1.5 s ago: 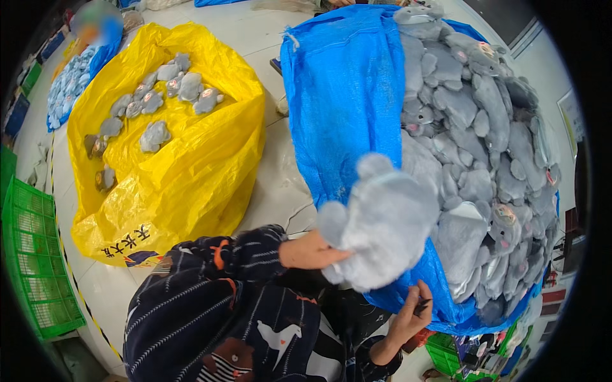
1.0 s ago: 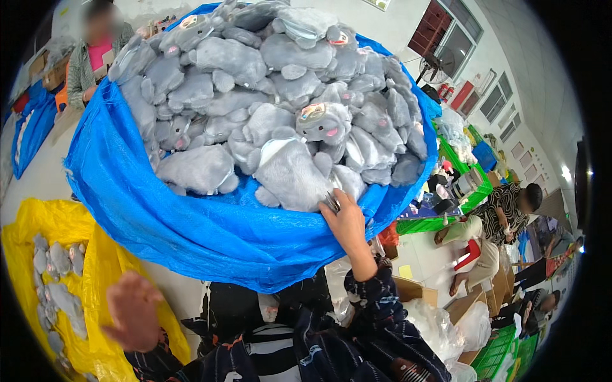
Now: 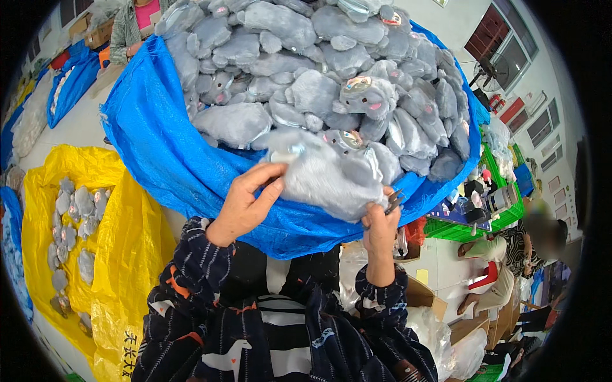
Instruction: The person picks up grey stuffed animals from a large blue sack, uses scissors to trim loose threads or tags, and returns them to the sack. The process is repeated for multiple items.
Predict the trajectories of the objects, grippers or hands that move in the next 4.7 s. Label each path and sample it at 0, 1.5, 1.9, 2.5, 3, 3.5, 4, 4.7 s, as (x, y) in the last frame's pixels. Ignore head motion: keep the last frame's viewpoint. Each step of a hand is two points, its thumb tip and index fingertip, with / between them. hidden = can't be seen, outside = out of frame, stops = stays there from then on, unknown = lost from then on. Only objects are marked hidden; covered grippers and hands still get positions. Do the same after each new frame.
grey plush animal pouch: (323, 178) (319, 199) (324, 183) (319, 191) (303, 184) (306, 200) (310, 213) (309, 220)
small thread snips: (393, 201) (382, 206) (389, 204) (396, 211) (313, 251) hidden hidden (339, 221)
left hand: (281, 185)/(285, 168) (304, 218)/(313, 207) (271, 181)/(271, 172) (256, 146)/(271, 156) (283, 192)/(285, 174) (295, 195)/(281, 163) (291, 212)/(287, 180) (299, 225)/(300, 192)
right hand: (368, 205)/(373, 193) (362, 206)/(363, 198) (368, 209)/(370, 198) (375, 214)/(377, 201) (307, 249)/(308, 234) (332, 214)/(339, 205) (341, 212)/(347, 191) (333, 226)/(336, 210)

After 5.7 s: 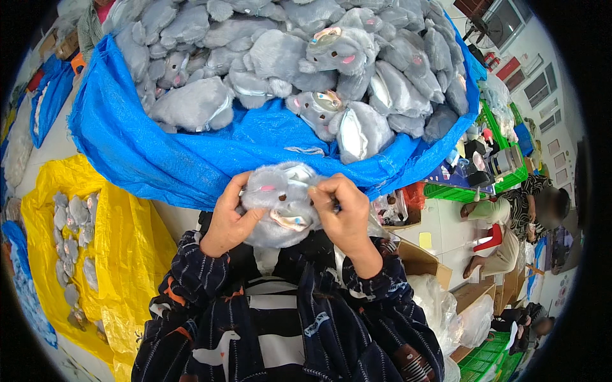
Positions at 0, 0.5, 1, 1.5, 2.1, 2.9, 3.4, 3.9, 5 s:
grey plush animal pouch: (281, 202) (283, 201) (285, 201) (293, 207) (298, 198) (299, 196) (301, 199) (299, 222) (264, 178)
small thread snips: (334, 202) (330, 204) (354, 209) (380, 214) (317, 255) (329, 238) (338, 249) (353, 194) (329, 156)
left hand: (265, 207)/(257, 174) (265, 202)/(258, 170) (267, 206)/(259, 171) (262, 225)/(261, 189) (296, 230)/(314, 199) (292, 227)/(311, 199) (304, 225)/(319, 211) (278, 237)/(289, 228) (222, 167)/(232, 143)
right hand: (309, 198)/(318, 194) (321, 215)/(328, 183) (328, 198)/(332, 177) (348, 213)/(348, 198) (324, 248)/(311, 220) (328, 240)/(328, 220) (338, 245)/(336, 231) (337, 196)/(339, 187) (308, 153)/(311, 147)

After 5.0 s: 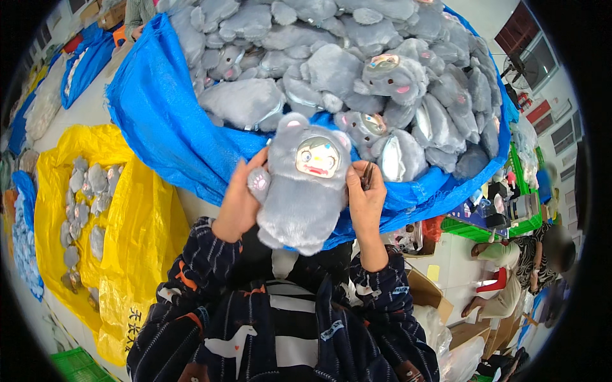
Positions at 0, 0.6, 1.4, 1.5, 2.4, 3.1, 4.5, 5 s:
grey plush animal pouch: (302, 186) (305, 189) (311, 187) (312, 188) (307, 183) (292, 169) (289, 161) (289, 160)
small thread snips: (366, 177) (370, 198) hidden hidden (377, 199) hidden (339, 197) (342, 195)
left hand: (266, 169)/(276, 147) (268, 189)/(270, 168) (280, 201)/(278, 175) (276, 199)/(274, 174) (288, 215)/(286, 187) (279, 205)/(281, 198) (314, 195)/(320, 177) (316, 194)/(320, 176)
right hand: (348, 170)/(351, 165) (349, 190)/(350, 190) (300, 202)/(305, 177) (314, 194)/(323, 170) (356, 199)/(358, 194) (331, 218)/(333, 211) (336, 204)/(346, 189) (333, 197)/(345, 182)

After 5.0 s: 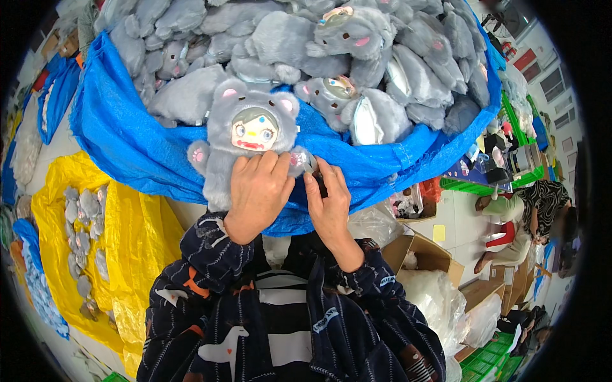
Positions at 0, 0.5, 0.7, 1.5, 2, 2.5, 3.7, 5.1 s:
grey plush animal pouch: (247, 148) (248, 148) (252, 145) (253, 147) (255, 148) (261, 155) (81, 260) (81, 260)
grey plush animal pouch: (378, 117) (378, 117) (378, 117) (378, 117) (378, 117) (378, 117) (263, 142) (271, 144)
small thread snips: (317, 174) (319, 171) (329, 194) (354, 183) (326, 165) (303, 169) (298, 163) (283, 217)
left hand: (287, 178)/(287, 158) (285, 178)/(288, 157) (286, 179)/(291, 158) (286, 180)/(289, 161) (240, 187)/(206, 154) (226, 183)/(206, 152) (255, 185)/(255, 158) (264, 191)/(266, 145)
right hand: (307, 177)/(317, 159) (306, 170)/(310, 154) (332, 170)/(330, 155) (336, 178)/(336, 184) (309, 159)/(311, 155) (287, 176)/(286, 173) (293, 166)/(286, 145) (291, 203)/(288, 196)

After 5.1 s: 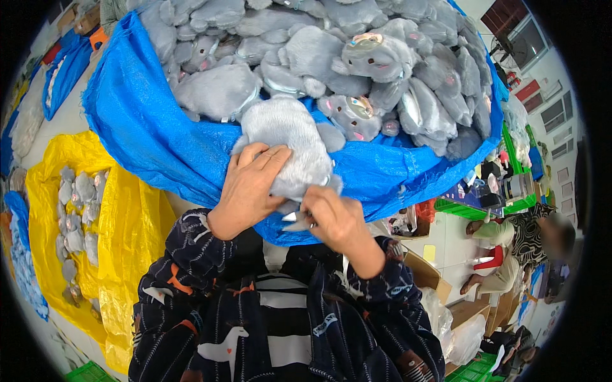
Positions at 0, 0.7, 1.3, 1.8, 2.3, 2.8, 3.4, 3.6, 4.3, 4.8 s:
grey plush animal pouch: (287, 151) (297, 154) (298, 159) (302, 161) (315, 170) (322, 174) (313, 185) (313, 189) (314, 183) (318, 178)
small thread snips: (298, 222) (325, 205) (380, 215) (384, 201) (389, 183) (425, 177) (424, 202) (381, 200) (372, 209) (398, 204)
left hand: (280, 195)/(289, 152) (274, 189)/(301, 152) (256, 179)/(281, 141) (267, 192)/(268, 129) (292, 203)/(291, 146) (286, 198)/(292, 158) (274, 197)/(290, 166) (276, 203)/(299, 175) (272, 201)/(294, 166) (289, 197)/(307, 165)
right hand: (307, 209)/(307, 202) (323, 196)/(323, 183) (355, 206)/(366, 193) (332, 190)/(339, 171) (343, 183)/(356, 161) (388, 174)/(390, 159) (398, 198)/(401, 193) (372, 200)/(376, 190) (361, 217)/(381, 193) (380, 207)/(384, 188)

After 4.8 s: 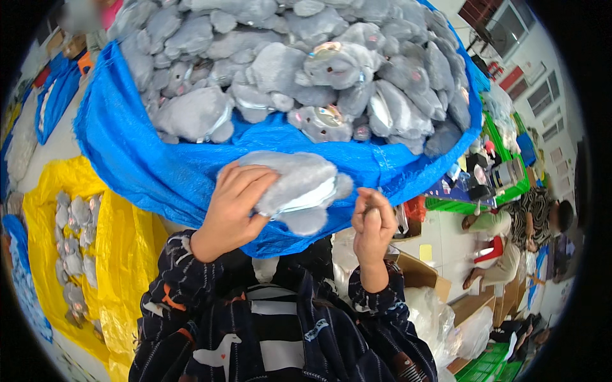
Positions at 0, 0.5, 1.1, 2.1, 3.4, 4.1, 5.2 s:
grey plush animal pouch: (289, 188) (294, 179) (280, 194) (286, 172) (280, 172) stops
small thread snips: (368, 205) (299, 226) (341, 168) (346, 160) (348, 178) (271, 181) (258, 169)
left hand: (260, 209)/(272, 177) (282, 203)/(294, 174) (255, 211)/(271, 197) (242, 169)/(256, 152) (243, 177)/(247, 169) (254, 188)/(261, 176) (261, 180)/(267, 180)
right hand: (350, 210)/(353, 191) (308, 215)/(306, 200) (323, 173)/(327, 179) (319, 156)/(324, 162) (328, 166)/(337, 153) (269, 187)/(270, 161) (274, 175)/(263, 154)

